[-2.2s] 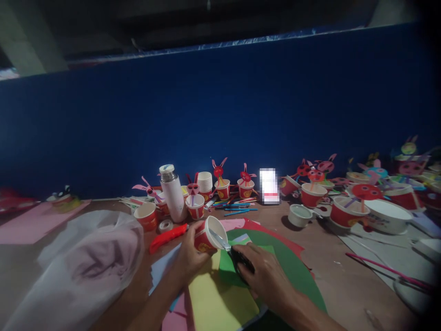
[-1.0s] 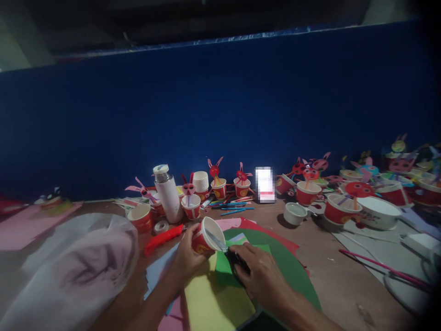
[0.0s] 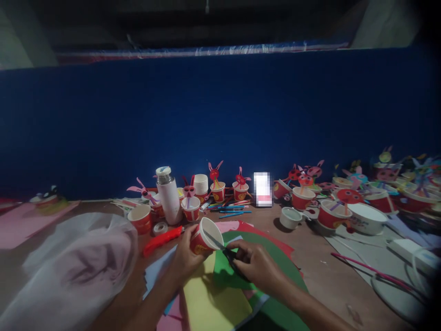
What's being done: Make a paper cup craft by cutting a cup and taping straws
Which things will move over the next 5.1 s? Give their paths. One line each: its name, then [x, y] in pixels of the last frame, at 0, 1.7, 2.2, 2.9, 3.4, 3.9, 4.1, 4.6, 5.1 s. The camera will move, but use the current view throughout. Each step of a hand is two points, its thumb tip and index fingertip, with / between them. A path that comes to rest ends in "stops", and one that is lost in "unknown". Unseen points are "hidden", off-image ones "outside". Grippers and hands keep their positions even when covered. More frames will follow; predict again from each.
red paper cup with white inside: [207, 237] [201, 237] [199, 252] [202, 252] [178, 235] [185, 234] [190, 233] stops
black-handled scissors: [230, 256] [228, 251] [227, 258] [226, 270] [236, 249] [216, 262] [217, 255] [212, 248] [211, 251]
left hand: [210, 249]/[200, 226] [204, 250]/[194, 225] [203, 271]/[190, 245] [211, 260]/[201, 234] [165, 224]/[173, 224] [172, 225]/[179, 223] [177, 225]/[182, 224] [181, 227]/[184, 223] [182, 229]/[184, 225]

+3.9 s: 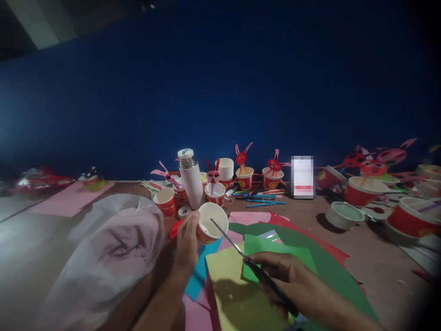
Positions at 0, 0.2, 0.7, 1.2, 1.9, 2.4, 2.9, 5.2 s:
red paper cup with white inside: [211, 224] [216, 224] [219, 226] [219, 227] [215, 226] [218, 225] [215, 226] [232, 234]
black-handled scissors: [251, 264] [251, 254] [246, 246] [243, 249] [239, 249] [235, 249] [235, 251] [258, 223]
left hand: [197, 214]/[204, 211] [203, 215]/[208, 213] [206, 217]/[209, 212] [207, 219]/[210, 214] [204, 217]/[208, 212] [207, 217]/[209, 213] [206, 217]/[208, 214] [218, 240]/[215, 215]
right hand: [256, 279]/[241, 262] [256, 269]/[239, 252] [259, 255]/[247, 257] [253, 258]/[241, 251] [234, 255]/[229, 250] [247, 259]/[238, 249] [237, 258]/[232, 253] [242, 237]/[247, 222]

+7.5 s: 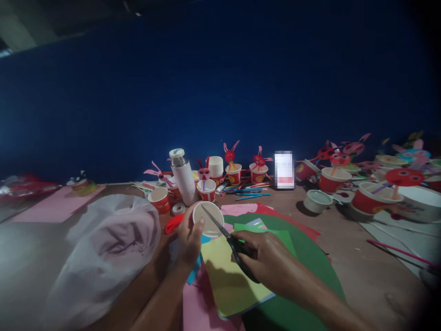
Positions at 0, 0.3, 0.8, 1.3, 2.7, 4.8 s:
red paper cup with white inside: [208, 221] [208, 220] [206, 215] [206, 214] [203, 215] [221, 240]
black-handled scissors: [231, 240] [231, 240] [225, 233] [223, 234] [217, 232] hidden
left hand: [201, 217]/[201, 206] [203, 217]/[201, 208] [202, 213]/[199, 202] [201, 212]/[198, 200] [198, 211]/[190, 195] [213, 226]/[215, 209]
right hand: [241, 253]/[237, 256] [241, 251]/[235, 251] [239, 242]/[228, 229] [220, 241]/[220, 241] [216, 240]/[215, 237] unknown

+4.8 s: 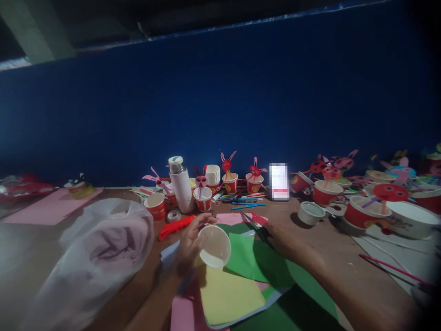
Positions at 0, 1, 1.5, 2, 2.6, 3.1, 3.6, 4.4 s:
red paper cup with white inside: [213, 246] [212, 235] [221, 238] [233, 247] [256, 227] [255, 229] [256, 228] [261, 236]
black-handled scissors: hidden [258, 222] [269, 223] stops
stack of colored paper sheets: [220, 279] [220, 279] [220, 279] [220, 279] [220, 279] [221, 270] [221, 262] [226, 264]
left hand: [206, 232]/[209, 216] [201, 221]/[208, 216] [211, 227]/[216, 222] [216, 234]/[226, 225] [217, 294]/[219, 259] [206, 309]/[220, 278] outside/[218, 272] [186, 265]/[181, 238]

